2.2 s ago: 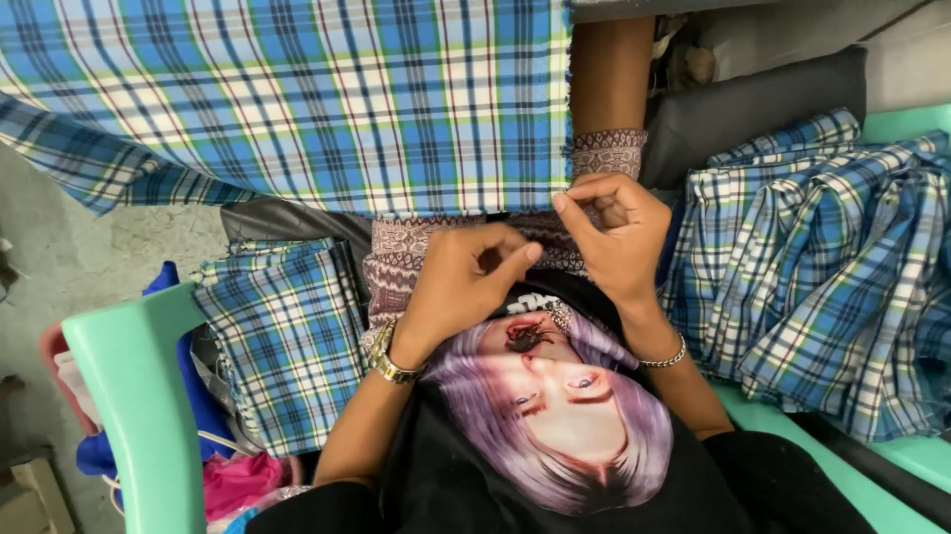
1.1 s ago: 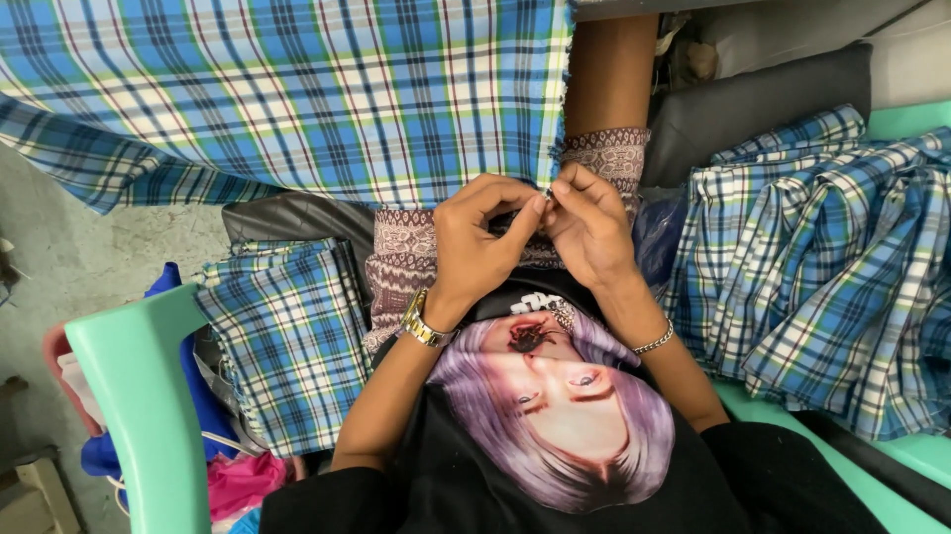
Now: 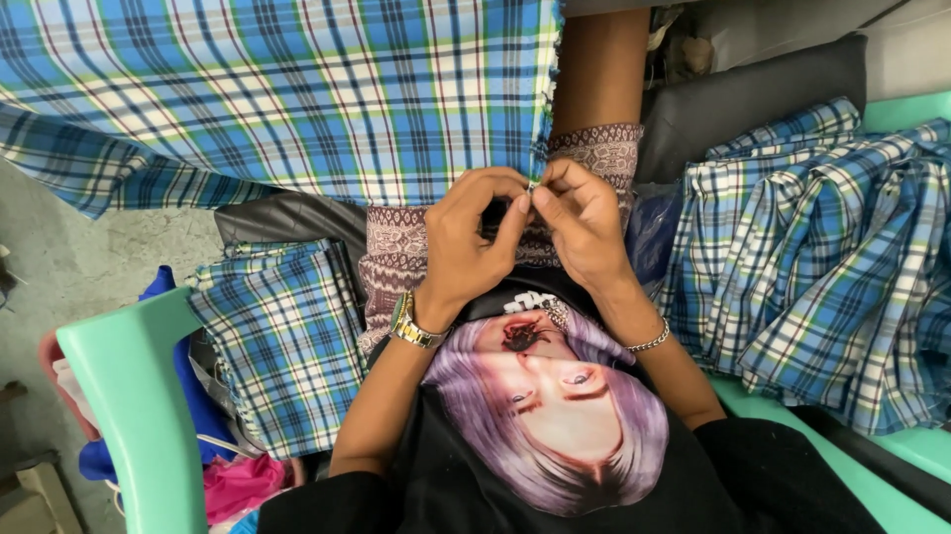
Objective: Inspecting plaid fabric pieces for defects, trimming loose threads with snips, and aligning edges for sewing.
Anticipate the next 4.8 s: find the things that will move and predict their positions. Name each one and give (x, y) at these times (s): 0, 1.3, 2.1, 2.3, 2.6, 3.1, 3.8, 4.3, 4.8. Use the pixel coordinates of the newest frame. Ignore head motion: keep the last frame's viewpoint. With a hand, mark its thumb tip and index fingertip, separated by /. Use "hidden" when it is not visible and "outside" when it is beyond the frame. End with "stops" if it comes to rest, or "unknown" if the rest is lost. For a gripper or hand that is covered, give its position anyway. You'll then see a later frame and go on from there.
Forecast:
blue plaid fabric panel: (315, 89) (319, 93) (323, 99) (323, 101) (322, 102) (323, 102) (323, 101) (313, 85) (302, 60)
left hand: (528, 193)/(528, 200) (524, 196)/(526, 185) (523, 198)/(526, 182) (527, 202)/(528, 187) (529, 202)/(529, 185) (522, 199)/(521, 188) (532, 205)/(525, 189) (542, 225)/(541, 219) (537, 221)/(541, 243)
right hand: (537, 192)/(534, 187) (541, 192)/(539, 192) (536, 199)/(538, 197) (537, 199)/(538, 199) (536, 199)/(537, 199) (531, 199)/(532, 199) (532, 200)/(532, 195) (551, 185)/(548, 194) (565, 191)/(565, 202)

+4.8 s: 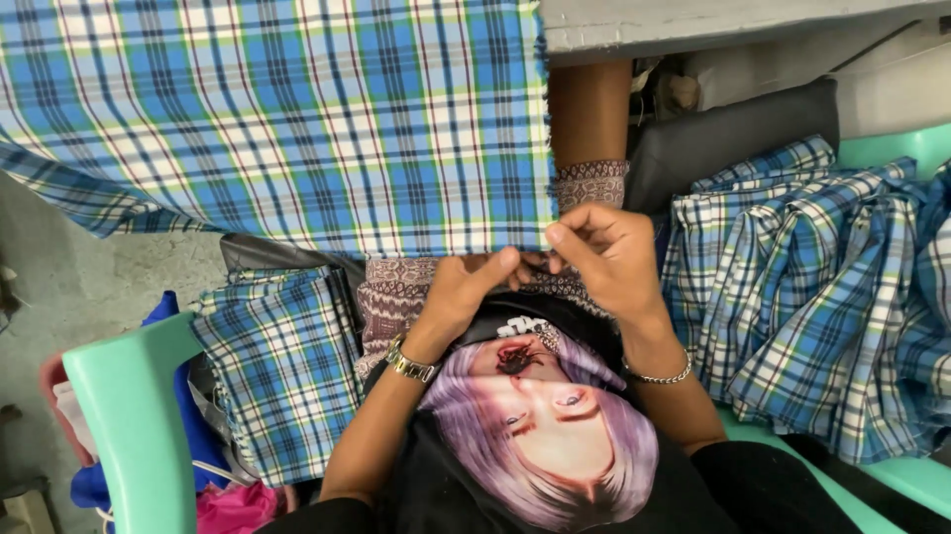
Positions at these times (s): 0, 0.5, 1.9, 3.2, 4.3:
blue plaid fabric panel: (305, 111) (324, 126) (232, 65) (233, 64) (195, 19)
left hand: (523, 256)/(527, 276) (537, 235)/(540, 257) outside outside outside
right hand: (549, 228)/(549, 238) (550, 224)/(549, 236) (533, 226)/(558, 258) (536, 224)/(561, 251) (538, 219)/(570, 248)

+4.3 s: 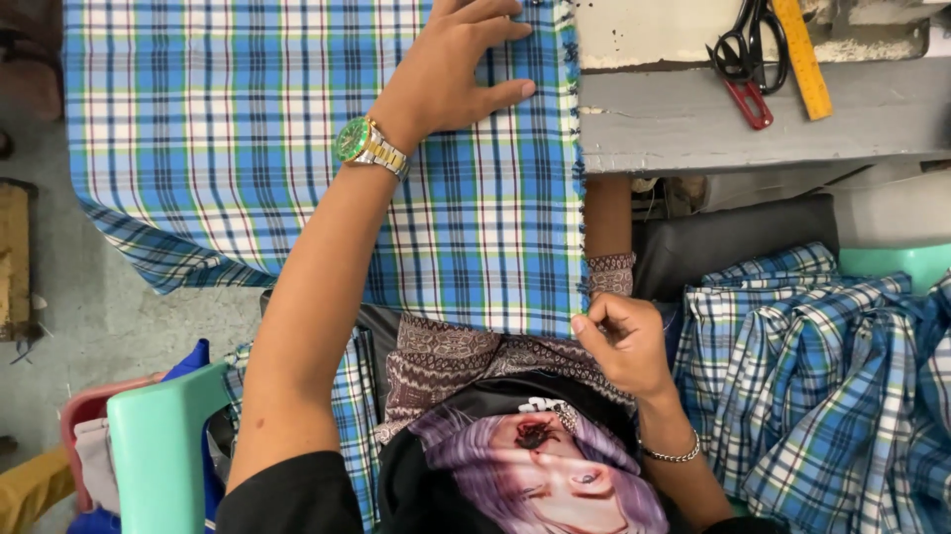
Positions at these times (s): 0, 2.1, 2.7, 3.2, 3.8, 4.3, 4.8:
blue plaid fabric panel: (305, 136) (318, 99) (304, 62) (303, 65) (315, 32) (305, 54) (296, 43)
left hand: (531, 85)/(525, 24) (412, 7)/outside (534, 113)/(546, 70) (530, 118)/(554, 65) (529, 115)/(556, 65) (528, 117)/(554, 68) (525, 89)/(549, 39)
right hand: (574, 315)/(602, 343) (569, 274)/(589, 308) (566, 274)/(588, 308) (571, 273)/(604, 304) (559, 275)/(589, 305) (558, 279)/(589, 307) (562, 247)/(588, 279)

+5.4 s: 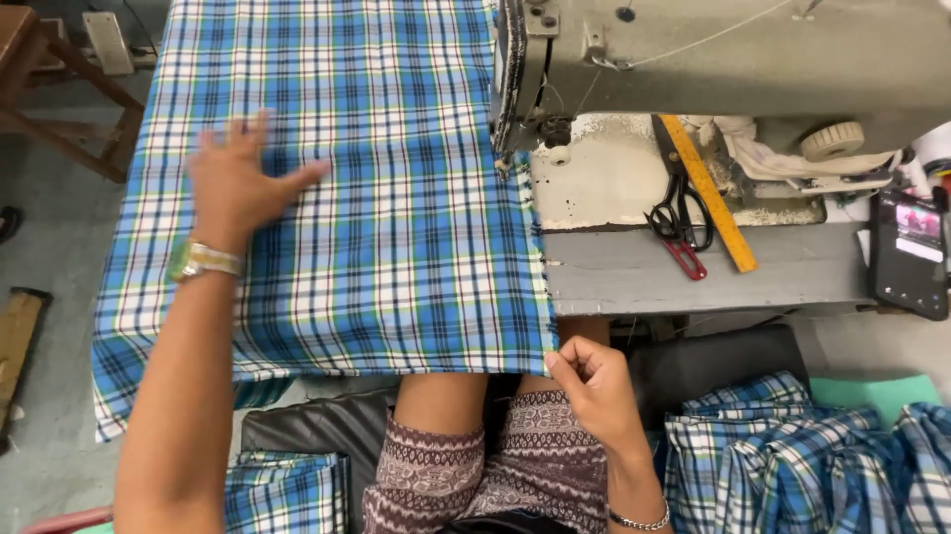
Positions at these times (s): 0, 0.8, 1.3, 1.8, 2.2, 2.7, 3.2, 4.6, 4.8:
blue plaid fabric panel: (319, 185) (328, 173) (338, 194) (334, 187) (343, 192) (331, 205) (327, 227) (318, 248) (319, 245)
left hand: (326, 169)/(270, 117) (290, 148)/(255, 117) (539, 309)/(520, 245) (535, 262)/(507, 208) (548, 316)/(546, 269) (540, 393)/(538, 408) (511, 357)/(528, 378) (486, 397)/(492, 424) (358, 295)/(359, 289)
right hand: (546, 349)/(570, 382) (536, 353)/(560, 385) (540, 353)/(545, 374) (538, 350)/(544, 369) (539, 349)/(544, 367) (544, 352)/(552, 372) (544, 353)/(550, 379) (560, 356)/(523, 364) (553, 349)/(522, 359)

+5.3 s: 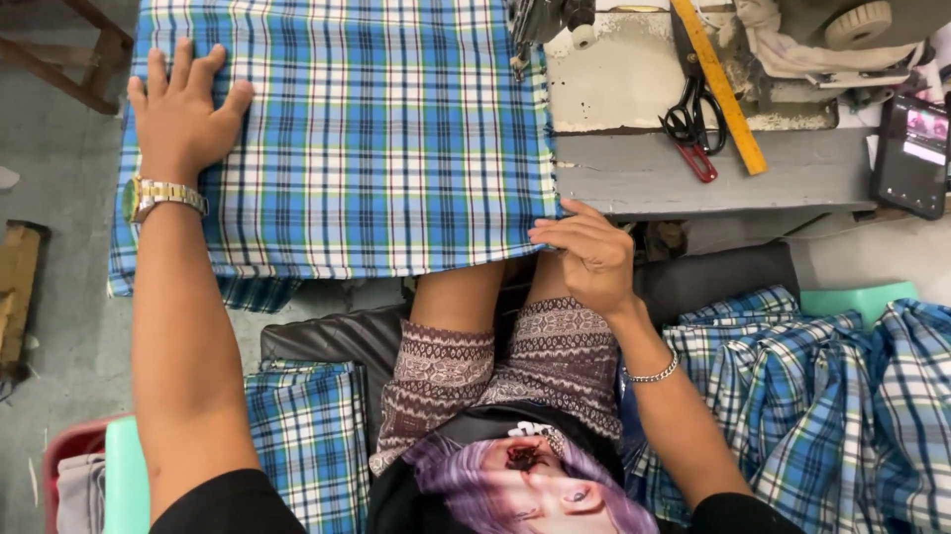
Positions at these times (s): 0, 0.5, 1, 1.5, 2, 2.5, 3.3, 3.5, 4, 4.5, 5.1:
blue plaid fabric panel: (339, 136) (342, 117) (342, 88) (349, 54) (340, 34) (326, 57) (327, 76) (330, 75) (325, 79) (325, 71) (309, 58)
left hand: (244, 92)/(223, 53) (246, 68)/(227, 34) (256, 40)/(238, 6) (273, 7)/outside outside (378, 43)/(363, 22) (517, 128)/(509, 92) (517, 128)/(510, 91) (517, 128)/(508, 90) (516, 110)/(508, 72) (516, 100)/(508, 47)
right hand: (567, 244)/(534, 241) (560, 212)/(534, 211) (561, 197)/(529, 195) (557, 181)/(525, 178) (555, 162)/(525, 158) (561, 159)/(526, 150) (551, 157)/(527, 152) (555, 157)/(527, 151) (553, 156)/(525, 152) (543, 134)/(526, 133) (535, 113)/(522, 107)

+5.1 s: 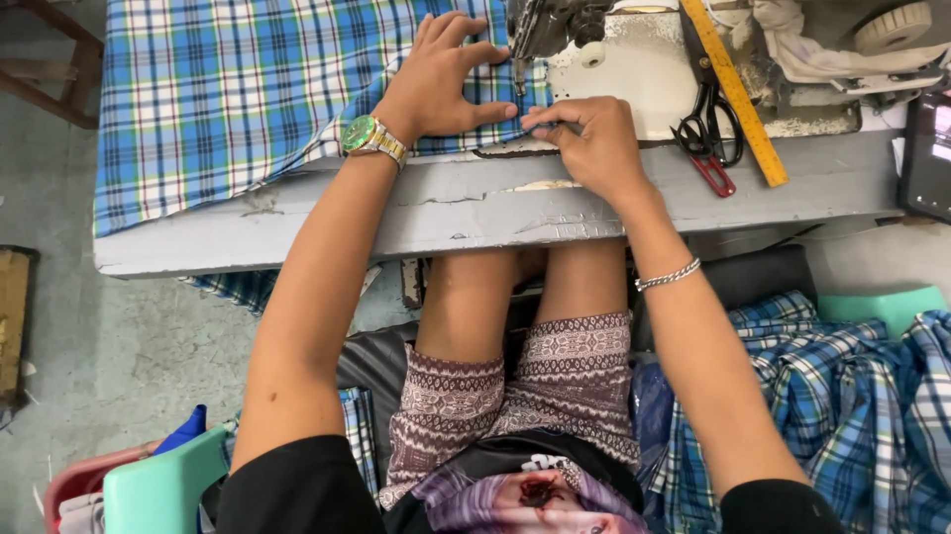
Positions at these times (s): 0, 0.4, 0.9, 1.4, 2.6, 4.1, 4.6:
blue plaid fabric panel: (290, 82) (288, 85) (288, 82) (293, 88) (279, 97) (298, 116) (296, 122)
left hand: (515, 114)/(504, 56) (517, 115)/(508, 43) (522, 121)/(508, 34) (520, 120)/(513, 62) (510, 112)/(514, 61) (516, 112)/(512, 125) (510, 111)/(514, 112)
right hand: (536, 129)/(522, 124) (539, 119)/(524, 116) (539, 127)/(532, 123) (542, 130)/(531, 129) (542, 120)/(533, 119) (532, 121)/(534, 107) (554, 98)/(538, 101)

